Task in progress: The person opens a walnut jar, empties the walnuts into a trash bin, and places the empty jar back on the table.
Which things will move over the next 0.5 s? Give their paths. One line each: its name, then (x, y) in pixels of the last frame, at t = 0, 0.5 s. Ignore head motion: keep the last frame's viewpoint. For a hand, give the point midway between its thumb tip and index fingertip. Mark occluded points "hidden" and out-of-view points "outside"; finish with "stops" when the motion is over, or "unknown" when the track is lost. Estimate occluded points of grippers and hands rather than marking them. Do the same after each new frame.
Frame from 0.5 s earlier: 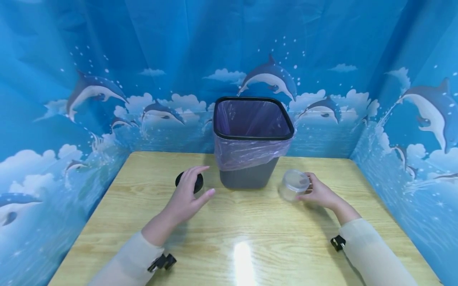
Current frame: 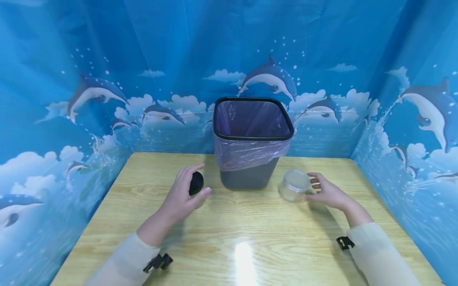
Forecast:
right hand: (306, 184) (312, 175)

